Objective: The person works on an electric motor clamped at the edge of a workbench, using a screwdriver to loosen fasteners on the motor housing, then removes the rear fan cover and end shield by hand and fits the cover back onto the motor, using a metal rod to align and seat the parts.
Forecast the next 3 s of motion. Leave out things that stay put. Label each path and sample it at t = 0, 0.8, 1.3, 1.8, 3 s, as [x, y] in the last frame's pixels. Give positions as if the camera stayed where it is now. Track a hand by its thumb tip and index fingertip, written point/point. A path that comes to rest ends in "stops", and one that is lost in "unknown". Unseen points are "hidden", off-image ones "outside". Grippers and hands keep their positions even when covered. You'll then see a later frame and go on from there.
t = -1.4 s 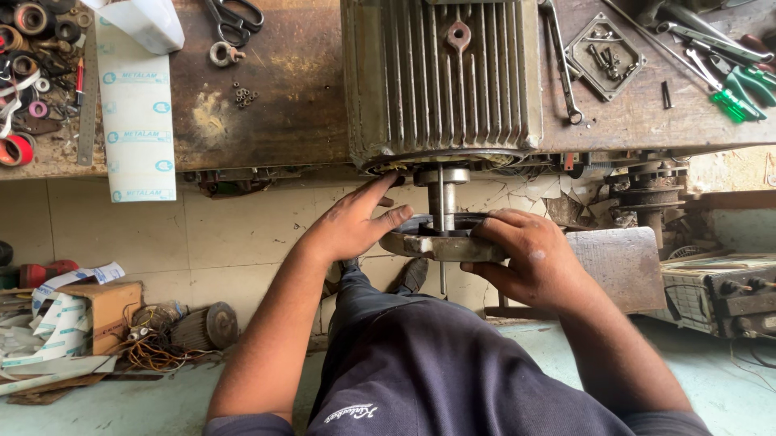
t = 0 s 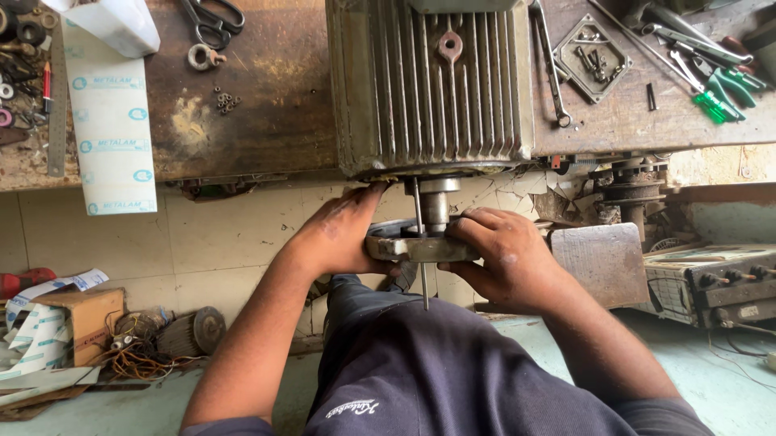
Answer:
round metal motor end shield: [424, 242] [432, 242] [446, 270] [441, 256] [423, 218]
thin metal alignment rod: [421, 236] [415, 233] [421, 259] [421, 284] [407, 247]
left hand: [395, 279]/[385, 173] [389, 283]/[378, 176] [365, 281]/[382, 213] [377, 270]/[392, 218] [382, 233]/[387, 186]
right hand: [449, 269]/[456, 235] [486, 259]/[490, 236] [495, 294]/[489, 267] [495, 258]/[484, 229] [471, 233]/[482, 191]

